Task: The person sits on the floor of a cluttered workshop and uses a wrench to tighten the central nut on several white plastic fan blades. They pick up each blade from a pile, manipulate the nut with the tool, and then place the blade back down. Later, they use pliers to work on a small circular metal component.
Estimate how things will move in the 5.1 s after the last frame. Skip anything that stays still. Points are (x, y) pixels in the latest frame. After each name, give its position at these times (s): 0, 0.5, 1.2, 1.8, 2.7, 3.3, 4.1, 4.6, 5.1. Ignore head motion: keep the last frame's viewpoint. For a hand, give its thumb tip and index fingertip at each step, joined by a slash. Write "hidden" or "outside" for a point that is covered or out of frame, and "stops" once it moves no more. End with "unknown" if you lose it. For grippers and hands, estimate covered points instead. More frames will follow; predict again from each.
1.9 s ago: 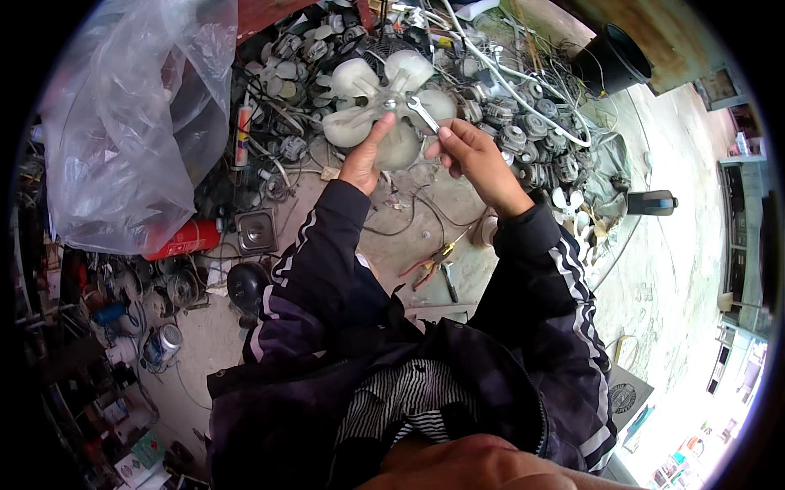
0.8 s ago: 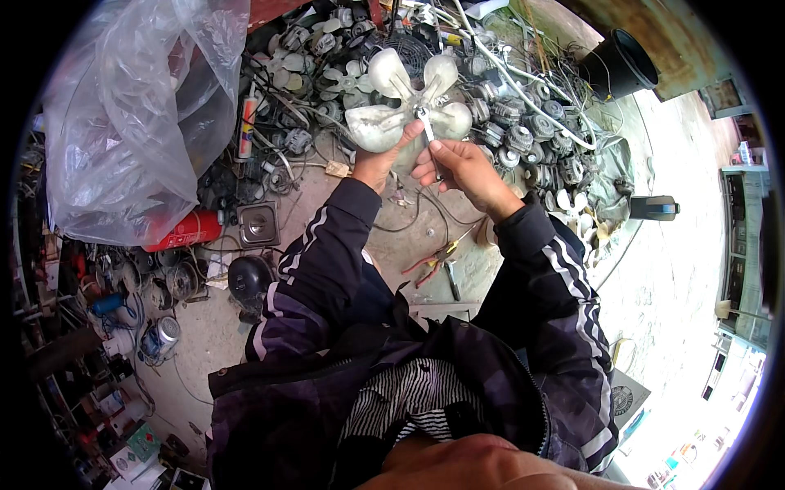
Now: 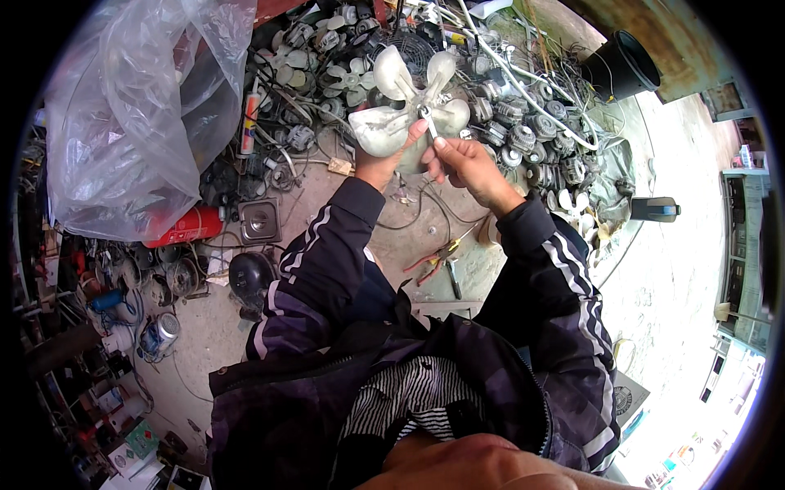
white plastic fan blade: (416, 108) (413, 109) (426, 132) (406, 102) (415, 111) (410, 105) (409, 104) (413, 110) (420, 120)
small silver wrench: (435, 136) (437, 132) (458, 140) (438, 131) (442, 134) (445, 132) (430, 137) (434, 136) (456, 133)
left hand: (426, 128)/(403, 108) (419, 127)/(404, 112) (425, 150)/(398, 120) (411, 116)/(398, 102) (419, 129)/(399, 115) (415, 120)/(401, 108) (417, 120)/(402, 109) (419, 127)/(397, 116) (421, 137)/(399, 115)
right hand: (437, 141)/(427, 161) (441, 137)/(436, 158) (464, 143)/(468, 150) (446, 136)/(432, 153) (448, 141)/(441, 157) (452, 138)/(438, 152) (436, 141)/(419, 153) (439, 142)/(430, 158) (466, 137)/(461, 153)

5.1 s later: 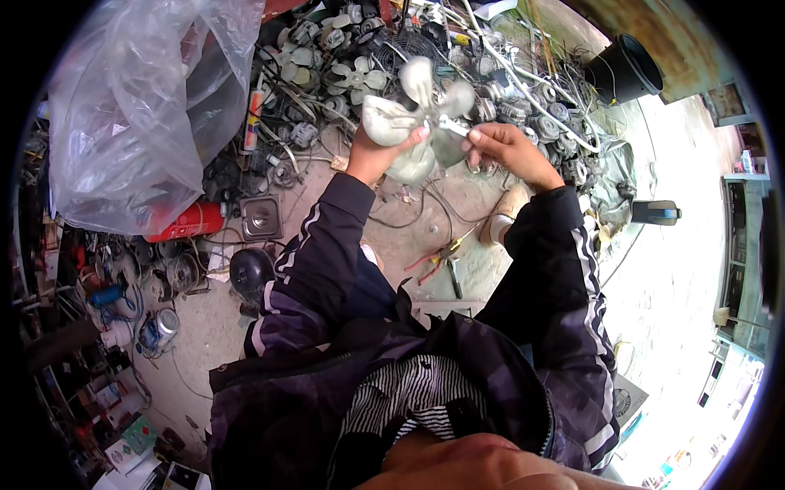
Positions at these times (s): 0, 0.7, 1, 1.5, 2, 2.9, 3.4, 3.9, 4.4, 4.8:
white plastic fan blade: (426, 118) (420, 105) (418, 104) (425, 109) (421, 114) (419, 107) (426, 119) (418, 108) (421, 109) (421, 113)
small silver wrench: (461, 131) (440, 139) (437, 136) (434, 144) (445, 137) (437, 140) (451, 137) (452, 132) (437, 145) (445, 137)
left hand: (427, 134)/(405, 112) (424, 121)/(410, 108) (424, 119)/(408, 108) (432, 129)/(407, 114) (422, 133)/(386, 109) (422, 123)/(407, 110) (426, 135)/(401, 117) (418, 120)/(405, 107) (423, 125)/(409, 113) (424, 127)/(409, 115)
right hand: (471, 135)/(465, 150) (442, 140)/(427, 151) (441, 138)/(425, 149) (438, 142)/(421, 152) (445, 145)/(438, 156) (439, 139)/(426, 153) (454, 143)/(450, 152) (456, 131)/(442, 144) (440, 140)/(426, 156) (447, 142)/(439, 158)

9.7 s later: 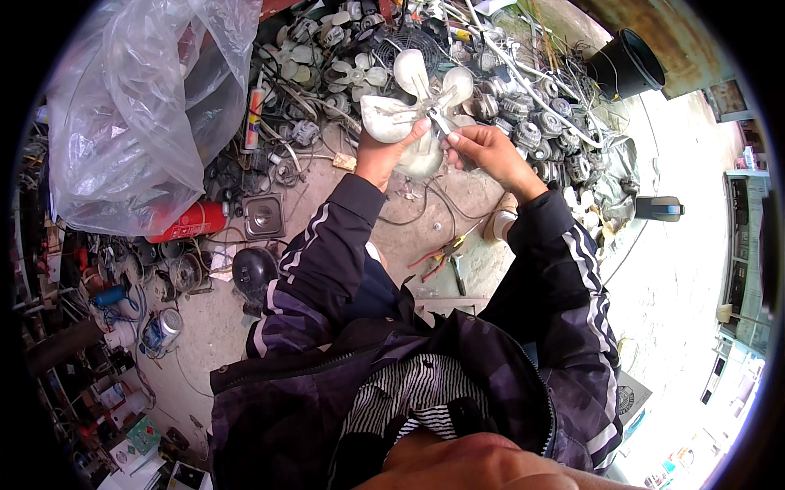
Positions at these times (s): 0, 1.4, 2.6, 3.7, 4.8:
white plastic fan blade: (424, 110) (423, 107) (431, 133) (426, 114) (423, 106)
left hand: (428, 124)/(414, 112) (425, 122)/(409, 110) (431, 148)/(394, 113) (429, 129)/(411, 117) (424, 123)/(407, 108)
right hand: (452, 136)/(444, 146) (446, 137)/(435, 149) (467, 138)/(470, 133) (450, 138)/(441, 150) (450, 136)/(436, 145)

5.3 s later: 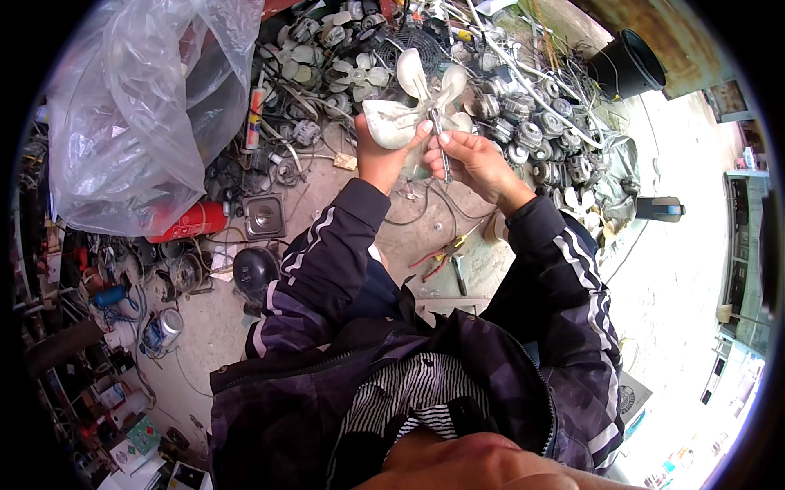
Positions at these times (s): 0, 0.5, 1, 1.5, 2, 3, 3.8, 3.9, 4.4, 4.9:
white plastic fan blade: (427, 109) (435, 128) (420, 107) (425, 110) (434, 131) (424, 108) (428, 115) (431, 122) (419, 105) (427, 107)
small silver wrench: (442, 143) (462, 138) (444, 144) (445, 143) (457, 136) (442, 144) (450, 132) (456, 130) (458, 138) (448, 144)
left hand: (428, 126)/(409, 119) (432, 146)/(400, 115) (423, 123)/(408, 110) (427, 125)/(411, 117) (432, 149)/(393, 115) (426, 121)/(410, 115) (429, 131)/(404, 116) (431, 135)/(401, 117) (422, 119)/(408, 106) (429, 124)/(415, 116)
right hand: (443, 135)/(429, 145) (466, 138)/(463, 147) (447, 137)/(433, 146) (447, 134)/(432, 143) (465, 135)/(466, 131) (446, 136)/(431, 144) (454, 135)/(445, 142) (460, 134)/(456, 137) (458, 132)/(445, 140) (451, 133)/(434, 142)

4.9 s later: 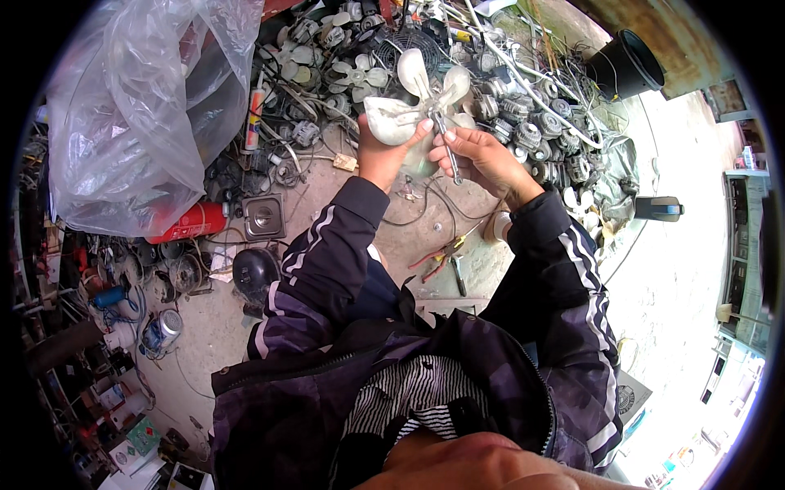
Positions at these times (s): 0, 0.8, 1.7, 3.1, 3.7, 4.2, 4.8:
white plastic fan blade: (427, 108) (432, 118) stops
small silver wrench: (448, 145) (459, 125) (454, 130) (454, 117) stops
left hand: (428, 124)/(415, 116) (435, 135)/(417, 119) (431, 135)/(414, 120) (436, 136)/(434, 125) stops
right hand: (450, 134)/(434, 142) (466, 129)/(464, 132) (459, 135)/(460, 140) (447, 130)/(456, 121) stops

